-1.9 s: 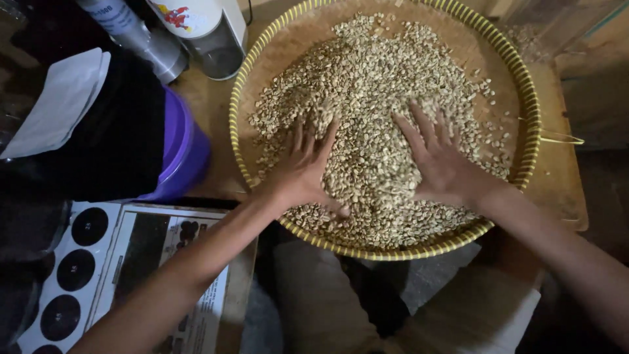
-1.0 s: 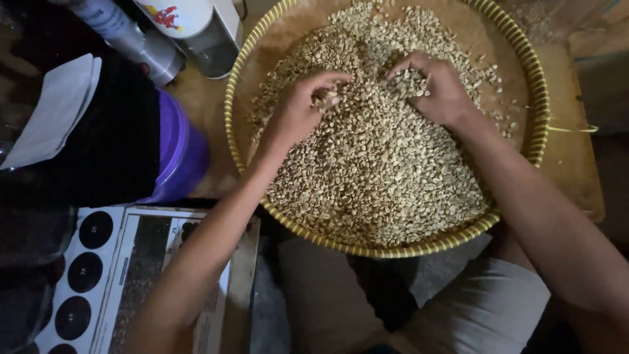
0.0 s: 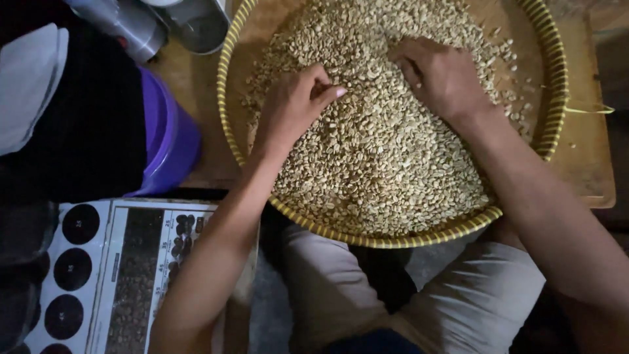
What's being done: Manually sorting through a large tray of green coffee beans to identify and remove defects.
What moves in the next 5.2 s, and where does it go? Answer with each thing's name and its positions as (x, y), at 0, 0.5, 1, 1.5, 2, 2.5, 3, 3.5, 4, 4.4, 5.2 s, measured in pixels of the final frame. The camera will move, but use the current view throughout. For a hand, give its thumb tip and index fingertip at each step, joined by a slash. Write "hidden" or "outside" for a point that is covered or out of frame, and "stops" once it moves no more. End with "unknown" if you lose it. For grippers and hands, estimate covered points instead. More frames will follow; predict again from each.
left hand: (340, 90)/(323, 91) (363, 111)/(345, 95) (370, 127)/(343, 112) (358, 109)/(347, 95) (363, 112)/(349, 92) (365, 113)/(348, 92) (366, 108)/(354, 93) (359, 97)/(352, 93) (362, 101)/(365, 101) (346, 81)/(351, 73) (347, 87)/(348, 82)
right hand: (410, 57)/(396, 58) (402, 57)/(405, 65) (392, 81)/(406, 60) (407, 100)/(406, 79) (394, 198)/(391, 189) (394, 204)/(388, 194) (419, 148)/(419, 140) (408, 155)/(401, 166) (437, 97)/(423, 97) (383, 117)/(365, 130) (430, 4)/(420, 16)

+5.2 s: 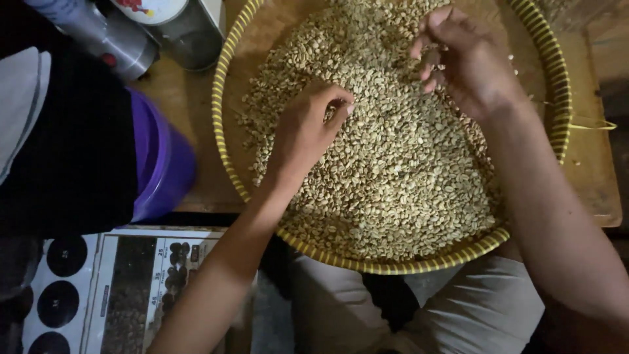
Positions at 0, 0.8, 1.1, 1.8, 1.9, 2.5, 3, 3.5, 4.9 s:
left hand: (347, 107)/(347, 102) (360, 128)/(377, 119) (371, 127)/(378, 121) (372, 130)/(380, 122) (374, 130)/(381, 123) (368, 119)/(372, 110) (362, 102)/(365, 98) (360, 89)/(354, 87) (319, 89)/(317, 79)
right hand: (433, 22)/(422, 35) (393, 86)/(391, 89) (386, 84)/(391, 89) (391, 86)/(390, 88) (391, 87)/(389, 87) (389, 93)/(385, 96) (383, 87)/(371, 98) (385, 87)/(372, 80) (379, 86)/(373, 78)

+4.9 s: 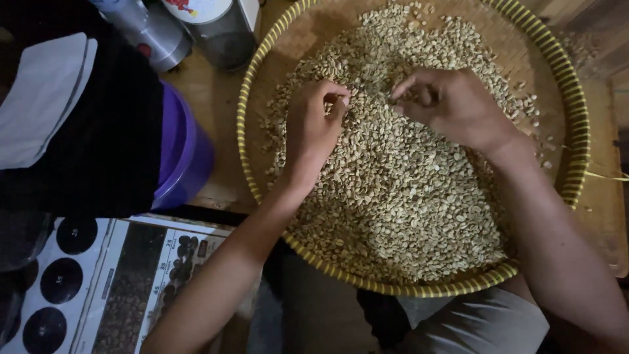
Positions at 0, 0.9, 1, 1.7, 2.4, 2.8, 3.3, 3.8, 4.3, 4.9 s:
left hand: (344, 106)/(344, 96) (338, 104)/(340, 97) (339, 104)/(340, 97) (348, 109)/(347, 103) (344, 98)/(334, 85) (380, 106)/(391, 78) (375, 121)/(374, 91) (349, 101)/(349, 79) (374, 118)/(376, 110) (382, 139)/(386, 134)
right hand: (402, 110)/(397, 102) (370, 156)/(360, 143) (372, 148)/(367, 135) (416, 82)/(412, 107) (428, 59)/(414, 82) (431, 72)/(409, 73) (424, 72)/(405, 77) (422, 75)/(402, 75) (402, 109)/(398, 100) (412, 113)/(406, 107)

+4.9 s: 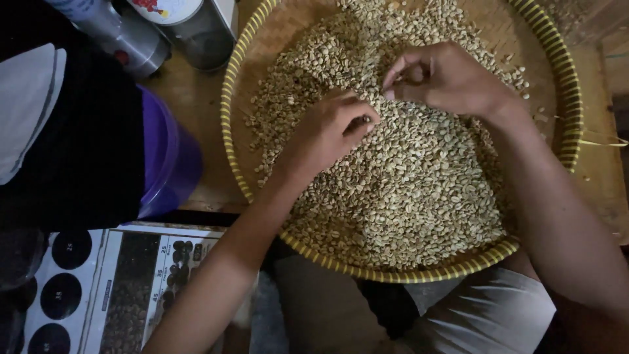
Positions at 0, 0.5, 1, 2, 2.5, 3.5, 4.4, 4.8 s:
left hand: (369, 124)/(372, 118) (348, 103)/(357, 87) (353, 106)/(358, 91) (354, 108)/(359, 95) (365, 118)/(361, 109) (390, 152)/(404, 140) (383, 139)/(393, 132) (402, 164)/(413, 151)
right hand: (397, 95)/(391, 90) (386, 124)/(376, 114) (389, 133)/(377, 129) (385, 123)/(379, 119) (398, 85)/(387, 95) (462, 96)/(444, 98) (432, 171)/(428, 166) (496, 114)/(484, 144)

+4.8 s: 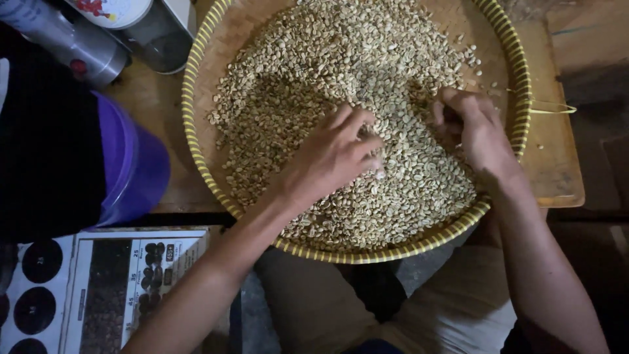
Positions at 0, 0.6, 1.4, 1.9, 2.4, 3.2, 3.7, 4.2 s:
left hand: (367, 152)/(376, 138) (346, 128)/(355, 116) (341, 112)/(345, 105) (296, 89)/(293, 77) (255, 69)/(270, 69) (400, 117)/(364, 62) (307, 54)/(322, 40) (298, 83)/(299, 61)
right hand: (449, 95)/(441, 126) (407, 161)/(399, 152) (435, 113)/(437, 138) (343, 215)/(372, 199) (331, 97)/(361, 92) (386, 15)/(393, 59) (386, 28)/(390, 60) (355, 59)/(357, 81)

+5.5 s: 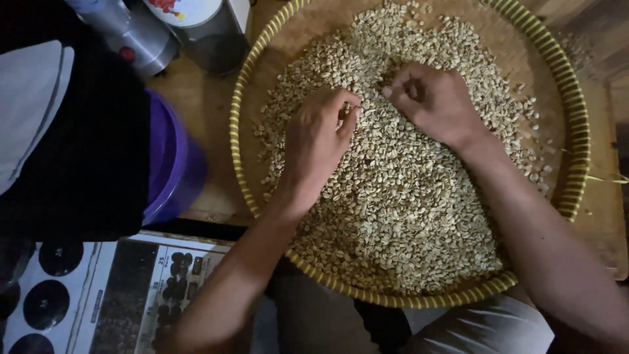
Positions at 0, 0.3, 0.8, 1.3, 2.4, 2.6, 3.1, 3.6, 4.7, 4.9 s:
left hand: (352, 111)/(351, 103) (352, 117)/(353, 108) (352, 120)/(356, 109) (350, 122)/(353, 111) (332, 109)/(345, 99) (313, 105)/(328, 88) (306, 104)/(314, 78) (372, 131)/(381, 117) (368, 127)/(371, 116) (363, 124)/(366, 114)
right hand: (391, 91)/(396, 98) (394, 95)/(397, 97) (394, 96)/(395, 98) (395, 115)/(392, 110) (366, 139)/(356, 125) (363, 157)/(350, 140) (384, 126)/(374, 114) (402, 107)/(389, 101) (382, 135)/(369, 117) (383, 127)/(374, 98)

